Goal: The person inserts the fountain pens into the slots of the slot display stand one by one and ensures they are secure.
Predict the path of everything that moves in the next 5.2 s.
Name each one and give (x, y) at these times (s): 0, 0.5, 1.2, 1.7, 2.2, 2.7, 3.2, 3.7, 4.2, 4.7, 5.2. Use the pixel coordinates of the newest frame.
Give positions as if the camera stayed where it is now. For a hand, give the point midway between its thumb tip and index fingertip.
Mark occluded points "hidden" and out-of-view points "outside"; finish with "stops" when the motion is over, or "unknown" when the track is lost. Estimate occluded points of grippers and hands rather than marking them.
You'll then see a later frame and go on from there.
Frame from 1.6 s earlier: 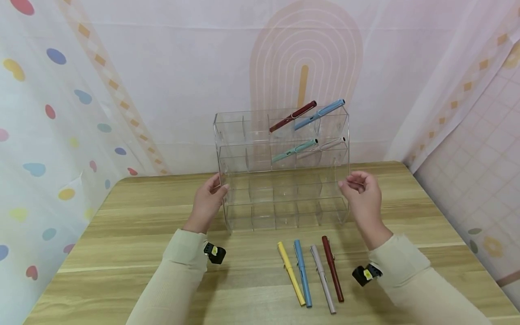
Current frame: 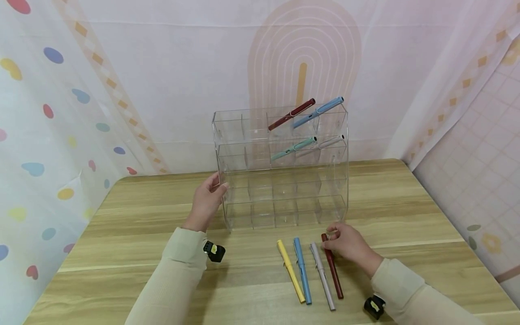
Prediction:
dark red fountain pen: (332, 266) (332, 266) (338, 265) (338, 245) (339, 221) (336, 197) (331, 176) (322, 166) (312, 169) (303, 175) (298, 177)
right hand: (312, 237) (310, 241) (313, 239) (318, 217) (327, 195) (333, 177) (335, 161) (326, 156) (314, 160) (305, 166) (298, 169)

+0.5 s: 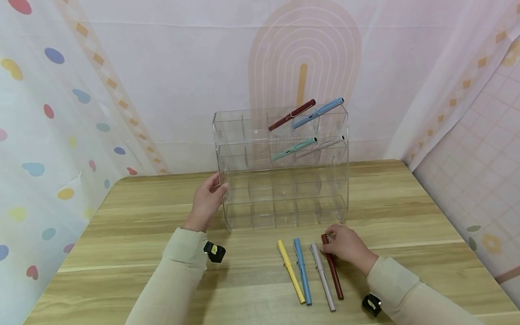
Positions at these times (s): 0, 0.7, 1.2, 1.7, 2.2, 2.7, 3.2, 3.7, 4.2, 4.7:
dark red fountain pen: (332, 266) (338, 266) (338, 246) (339, 222) (336, 197) (332, 176) (322, 167) (312, 170) (303, 175) (298, 177)
right hand: (310, 241) (313, 240) (318, 218) (327, 195) (333, 177) (336, 161) (327, 156) (315, 161) (305, 166) (298, 170)

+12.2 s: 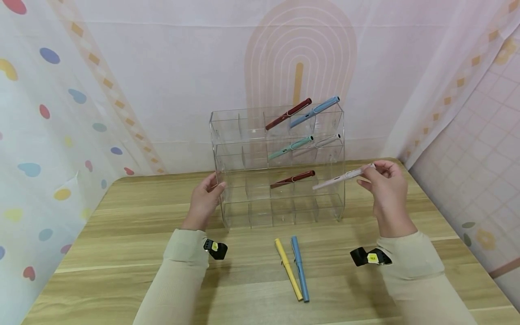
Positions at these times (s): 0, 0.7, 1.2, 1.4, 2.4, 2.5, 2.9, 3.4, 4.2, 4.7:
pale lilac fountain pen: (344, 177) (333, 170) (322, 175) (320, 176) stops
right hand: (353, 166) (343, 164) (330, 168) (326, 169) (320, 170) (320, 170) (323, 173) (322, 195) (288, 231) (281, 239)

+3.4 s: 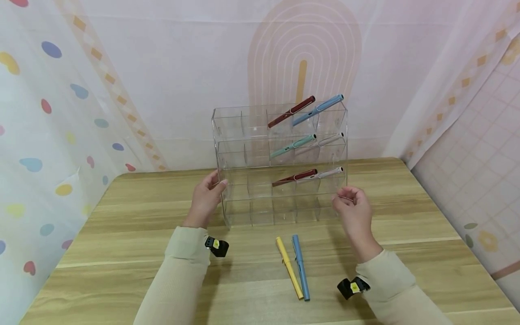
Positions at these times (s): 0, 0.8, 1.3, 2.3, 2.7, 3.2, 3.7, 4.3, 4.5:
blue fountain pen: (301, 268) (301, 268) (301, 268) (303, 268) (305, 267) (307, 257) (308, 236) (312, 208) (312, 202)
right hand: (324, 194) (290, 230) (282, 237) (280, 243) (283, 240) (291, 226) (302, 205) (316, 192) (319, 187)

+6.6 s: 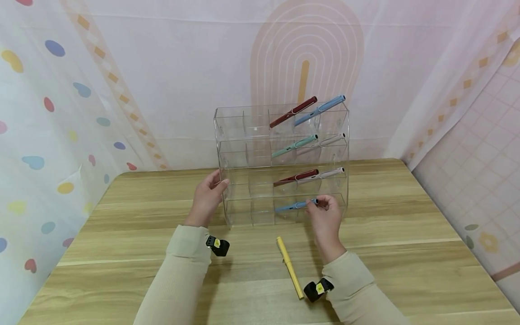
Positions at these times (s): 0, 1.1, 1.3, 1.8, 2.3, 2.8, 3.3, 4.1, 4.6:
yellow fountain pen: (290, 268) (290, 268) (290, 268) (290, 268) (290, 268) (290, 268) (292, 268) (306, 253) (322, 226)
right hand: (299, 200) (292, 224) (283, 229) (270, 239) (266, 242) (265, 245) (268, 244) (293, 223) (319, 202)

